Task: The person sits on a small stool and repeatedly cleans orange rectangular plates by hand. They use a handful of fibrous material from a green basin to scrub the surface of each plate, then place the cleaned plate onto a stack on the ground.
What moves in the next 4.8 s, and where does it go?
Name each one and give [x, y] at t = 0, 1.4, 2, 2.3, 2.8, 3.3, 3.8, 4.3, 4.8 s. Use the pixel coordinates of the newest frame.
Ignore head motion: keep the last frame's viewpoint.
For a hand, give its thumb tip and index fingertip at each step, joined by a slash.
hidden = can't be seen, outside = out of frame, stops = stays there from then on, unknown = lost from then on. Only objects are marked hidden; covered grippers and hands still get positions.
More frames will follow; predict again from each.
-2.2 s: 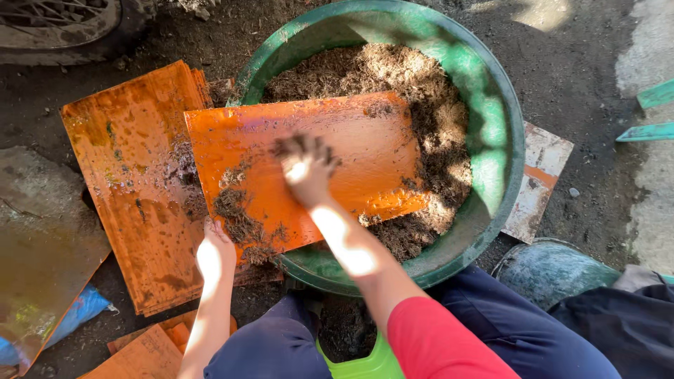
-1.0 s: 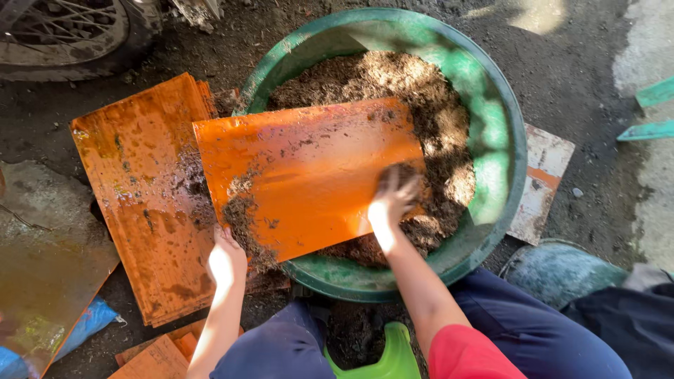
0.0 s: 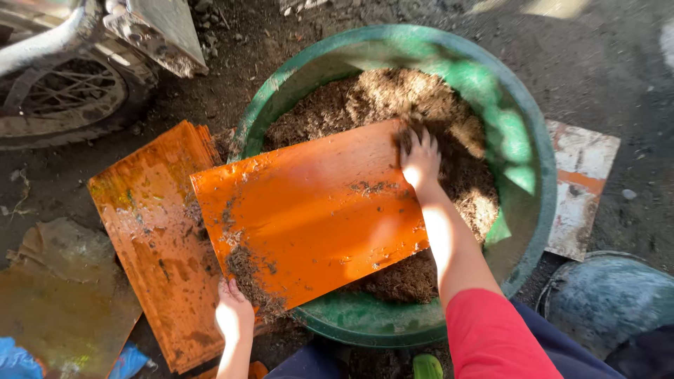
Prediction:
orange rectangular plate: [314, 214] [317, 211] [335, 195] [331, 196] [327, 186] [327, 191] [323, 189] [330, 192] [333, 189]
handful of brown fibrous material: [414, 137] [426, 182] [278, 215] [264, 263] [230, 227] [259, 132] [299, 187] [267, 130] [263, 253]
left hand: [233, 282]/[225, 280] [237, 278]/[231, 274] [228, 280]/[248, 265] [235, 278]/[258, 261] [257, 268]/[253, 259] [257, 276]/[251, 261] [259, 274]/[251, 260] [261, 276]/[254, 262] [266, 292]/[252, 271]
right hand: [403, 146]/[415, 132] [415, 184]/[425, 173] [280, 235]/[271, 223] [270, 300]/[239, 290] [228, 250]/[203, 232] [260, 150]/[252, 130] [289, 186]/[287, 182] [244, 135]/[239, 123] [259, 268]/[242, 247]

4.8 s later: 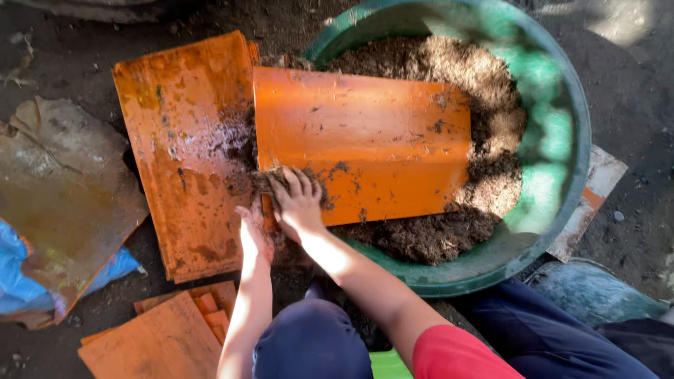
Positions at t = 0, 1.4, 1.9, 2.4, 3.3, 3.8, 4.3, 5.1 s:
orange rectangular plate: [360, 145] [357, 143] [357, 146] [360, 148] [340, 155] [342, 149] [344, 148] [301, 153]
handful of brown fibrous material: [290, 184] [277, 205] [287, 193] [420, 108] [466, 115] [398, 189] [446, 189] [316, 174]
left hand: [271, 227]/[262, 204] [233, 223]/[227, 196] [232, 219]/[228, 198] [256, 188]/[250, 177] [252, 195]/[245, 183] [253, 183]/[243, 170] [252, 186]/[242, 182] [187, 192]/[183, 189]
right hand: [282, 198]/[273, 172] [275, 220]/[258, 203] [279, 207]/[253, 190] [400, 106]/[408, 91] [447, 119]/[456, 101] [364, 191]/[389, 172] [418, 184]/[437, 169] [286, 199]/[292, 165]

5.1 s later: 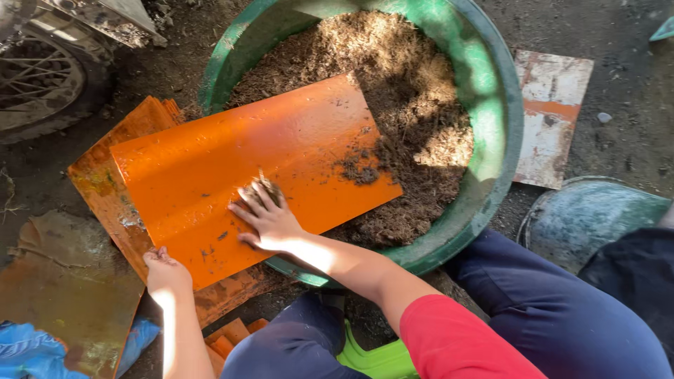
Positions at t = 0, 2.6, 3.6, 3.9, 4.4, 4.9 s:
orange rectangular plate: [253, 179] hidden outside outside stops
handful of brown fibrous material: [263, 196] [397, 85] [398, 96] [394, 102] [399, 84] hidden
right hand: [242, 230]/[238, 196] [392, 133]/[383, 93] [399, 143]/[388, 112] [387, 149]/[379, 118] [364, 133]/[358, 105] [275, 194]/[266, 174]

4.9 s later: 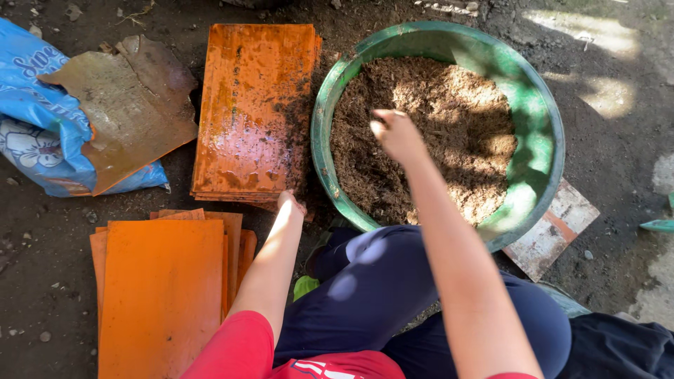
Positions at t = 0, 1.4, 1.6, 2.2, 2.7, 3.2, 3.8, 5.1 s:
orange rectangular plate: [256, 111] [256, 111] [256, 111] [254, 109] [225, 102] [167, 149] [213, 22] [373, 139]
left hand: [292, 181]/[297, 187] [292, 180]/[297, 180] [288, 181]/[294, 181] [284, 174]/[292, 177] [251, 170]/[240, 171] [171, 212]/[149, 223] [261, 167]/[230, 170] [296, 137]/[288, 143]
right hand: [375, 129]/[373, 117] [305, 161]/[298, 153] [307, 160]/[300, 154] [310, 160]/[303, 155] [296, 154]/[299, 157] [264, 142]/[265, 148] [347, 105]/[352, 98] [462, 215]/[471, 176]

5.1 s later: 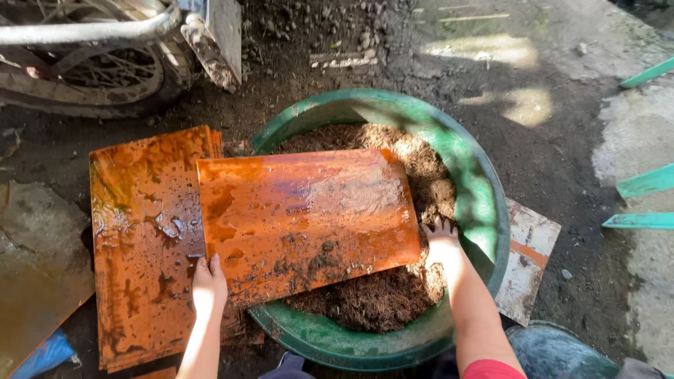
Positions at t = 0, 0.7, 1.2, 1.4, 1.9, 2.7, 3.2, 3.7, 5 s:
orange rectangular plate: [307, 221] [321, 215] [313, 224] [316, 220] [308, 225] [306, 224] [315, 221] [315, 222] [306, 232]
handful of brown fibrous material: [439, 219] [464, 228] [338, 218] [265, 219] [413, 226] [416, 239] [299, 213] [265, 212] [356, 161]
left hand: [214, 255]/[209, 259] [222, 249]/[220, 255] [229, 249]/[223, 255] [227, 253]/[219, 260] [224, 260]/[218, 266] [222, 258]/[219, 263] [224, 260]/[216, 257] [222, 260]/[216, 261] [220, 266]/[211, 265]
right hand: [427, 271]/[423, 223] [451, 256]/[454, 227] [319, 241]/[331, 209] [231, 248]/[245, 219] [394, 224]/[404, 217] [397, 230]/[415, 219] [283, 214]/[296, 197] [246, 235]/[245, 208] [341, 160]/[349, 147]

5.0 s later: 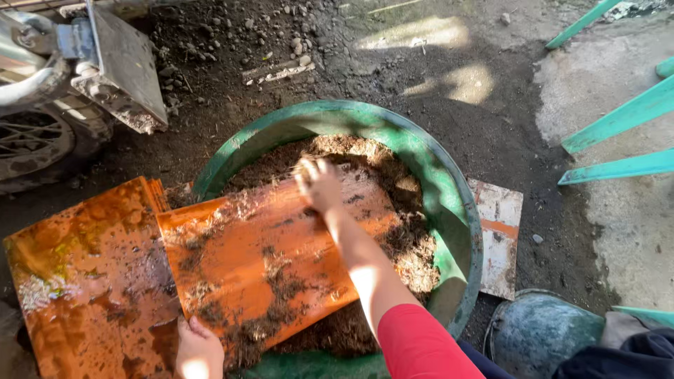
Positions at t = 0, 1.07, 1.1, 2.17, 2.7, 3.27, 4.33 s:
orange rectangular plate: [279, 258] [300, 242] [301, 241] [291, 245] [304, 237] [303, 244] [291, 253]
handful of brown fibrous material: [314, 174] [412, 266] [412, 266] [337, 301] [213, 273] [327, 180] [334, 273]
left hand: [193, 319]/[184, 320] [204, 301]/[194, 296] [203, 300]/[193, 294] [198, 303]/[182, 292] [212, 307]/[220, 304] [216, 317]/[217, 310] [193, 325]/[168, 311]
right hand: [297, 176]/[303, 160] [403, 241]/[414, 245] [402, 245]/[415, 249] [325, 319]/[330, 297] [198, 296]/[183, 271] [311, 190]/[328, 164] [326, 262]/[335, 244]

